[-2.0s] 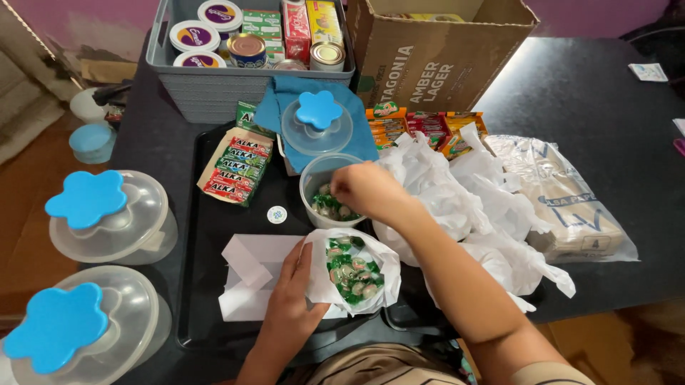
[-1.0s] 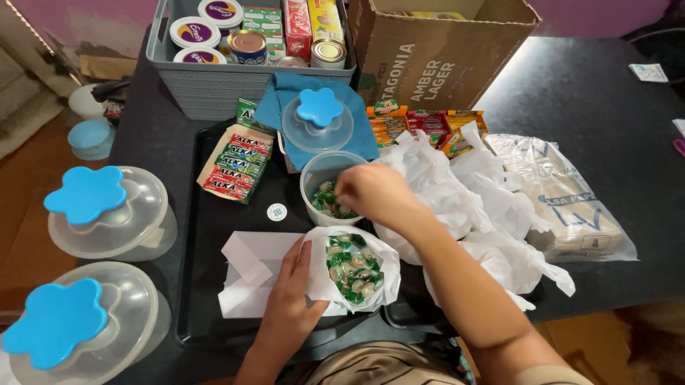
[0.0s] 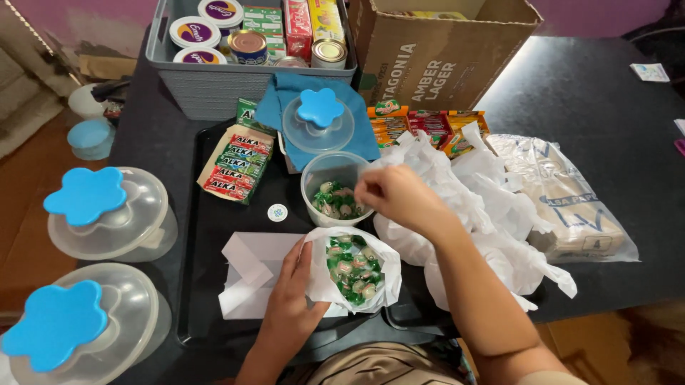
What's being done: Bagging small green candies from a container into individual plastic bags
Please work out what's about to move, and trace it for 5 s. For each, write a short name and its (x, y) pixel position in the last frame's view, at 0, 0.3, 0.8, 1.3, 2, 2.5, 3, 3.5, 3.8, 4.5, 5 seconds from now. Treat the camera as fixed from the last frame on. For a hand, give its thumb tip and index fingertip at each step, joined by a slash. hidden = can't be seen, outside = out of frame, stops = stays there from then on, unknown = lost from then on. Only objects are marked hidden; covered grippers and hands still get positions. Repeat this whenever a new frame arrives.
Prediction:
left hand: (322, 300)/(311, 244) (322, 298)/(310, 244) (321, 301)/(308, 244) (321, 301)/(309, 245) (321, 300)/(309, 245) (323, 301)/(310, 245) (322, 301)/(311, 246) (322, 301)/(309, 245) (322, 300)/(309, 245) (322, 299)/(311, 244) (318, 303)/(322, 260)
right hand: (362, 200)/(360, 206) (338, 204)/(338, 195) (354, 242)/(361, 226) (334, 193)/(333, 190) (334, 205)/(329, 198) (356, 182)/(351, 184) (370, 203)/(358, 205) (334, 205)/(329, 197) (363, 198)/(362, 203) (364, 202)/(360, 205) (368, 223)/(383, 225)

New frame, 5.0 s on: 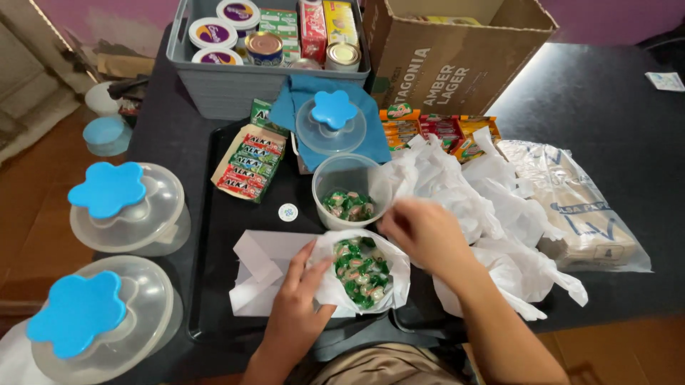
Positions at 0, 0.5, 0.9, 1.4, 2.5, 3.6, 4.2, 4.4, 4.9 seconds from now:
white plastic bag: (361, 273) (407, 279) (420, 314) (453, 330) (370, 318) (395, 307) (396, 295) (447, 284) (443, 284)
left hand: (327, 300)/(333, 258) (357, 288)/(339, 283) (304, 261)/(308, 230) (326, 228)/(346, 228) (336, 248)/(329, 252) (358, 248)/(366, 250) (367, 282)/(368, 285) (375, 292)/(379, 268) (348, 293)/(348, 276)
right hand: (380, 223)/(394, 226) (423, 239)/(420, 243) (457, 220)/(468, 208) (406, 280)/(413, 264) (348, 253)/(354, 218) (364, 251)/(366, 252) (364, 283)/(362, 268) (418, 266)/(419, 254) (421, 296)/(427, 275)

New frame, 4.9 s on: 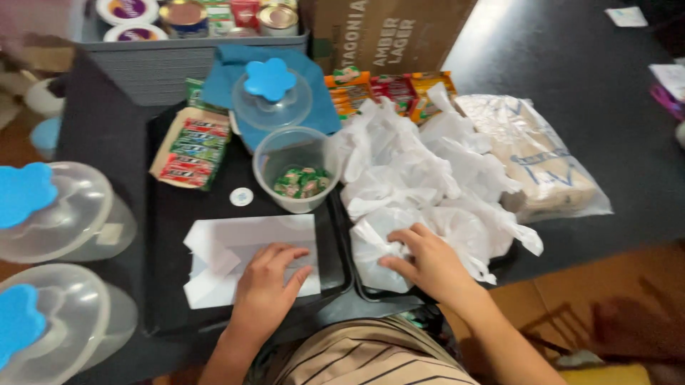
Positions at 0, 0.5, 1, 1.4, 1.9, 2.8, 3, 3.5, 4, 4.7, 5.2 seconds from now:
white plastic bag: (382, 248) (335, 287) stops
white plastic bag: (248, 251) (240, 260) (274, 284) (302, 245) (310, 236) (303, 219) (304, 222) (286, 212) (294, 219) (301, 234) (286, 235)
left hand: (308, 269)/(307, 253) (198, 254)/(188, 240) (292, 250)/(281, 246) (304, 214)/(307, 215) (339, 210)/(316, 202) (319, 187)/(306, 201) (317, 188)/(306, 201) (326, 221)/(316, 212) (305, 218)/(304, 222) (248, 257)/(222, 218) (247, 237)/(244, 220)
right hand: (382, 263)/(388, 241) (273, 290)/(260, 264) (284, 244)/(284, 211) (344, 182)/(341, 199) (328, 210)/(324, 202) (321, 217)/(334, 182) (332, 197)/(334, 200) (327, 206)/(333, 208) (326, 206)/(328, 213) (360, 170)/(360, 178) (364, 194)/(363, 185)

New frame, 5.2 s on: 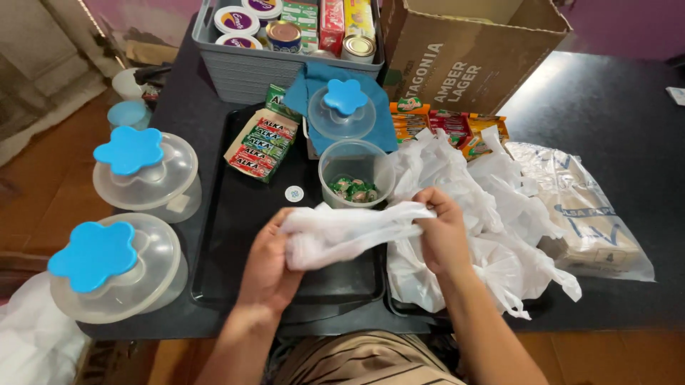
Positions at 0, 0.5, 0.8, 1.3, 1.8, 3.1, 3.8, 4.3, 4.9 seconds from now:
white plastic bag: (348, 232) (346, 241) (336, 246) (338, 253) (342, 245) (342, 247) (349, 244) stops
green wrapped candy: hidden hidden hidden hidden hidden hidden hidden (354, 221) (353, 259)
left hand: (302, 231)/(303, 216) (303, 231)/(304, 223) (343, 268)/(347, 266) (334, 273)/(329, 245) (335, 272)/(322, 257) (320, 262)/(321, 265) (321, 265)/(324, 267) stops
right hand: (413, 214)/(415, 205) (382, 236)/(385, 224) (384, 241)/(380, 229) (361, 251)/(355, 240) (358, 262)/(362, 254) (354, 234)/(343, 225) (353, 180)/(348, 178) (363, 226)/(361, 214) (337, 195)/(345, 189)

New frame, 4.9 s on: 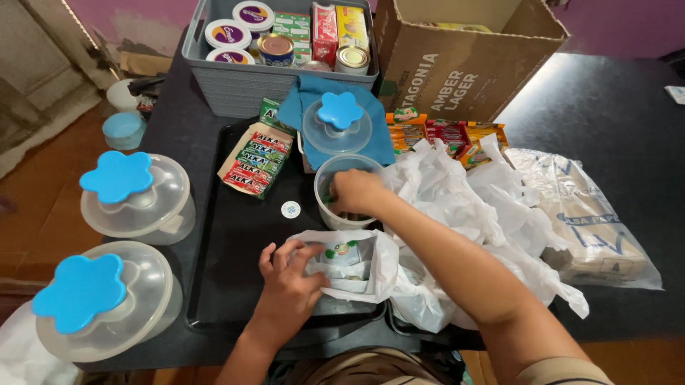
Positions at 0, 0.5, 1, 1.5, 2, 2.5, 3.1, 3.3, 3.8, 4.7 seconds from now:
green wrapped candy: hidden (358, 235) (349, 283) stops
green wrapped candy: hidden hidden hidden (345, 245) (339, 270) (339, 270) (339, 270) (339, 270) (339, 270) hidden
right hand: (334, 211)/(341, 204) (364, 237)/(366, 238) (336, 212)/(335, 210) (345, 230)/(355, 224) (338, 207)/(339, 208) (359, 247)/(357, 253) (360, 199)/(355, 195) (360, 191)/(354, 192) (368, 233)/(363, 235) (361, 188)/(346, 182)

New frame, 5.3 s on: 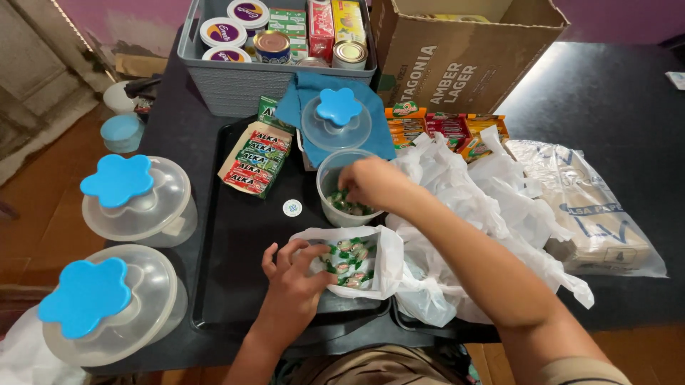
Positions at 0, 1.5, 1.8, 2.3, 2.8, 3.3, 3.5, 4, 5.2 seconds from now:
right hand: (352, 199)/(344, 190) (355, 197)/(351, 199) (339, 198)/(333, 202) (343, 201)/(334, 206) (368, 234)/(357, 234) (343, 202)/(344, 197) (348, 206)/(349, 197) (351, 253)/(357, 243) (365, 214)/(361, 214)

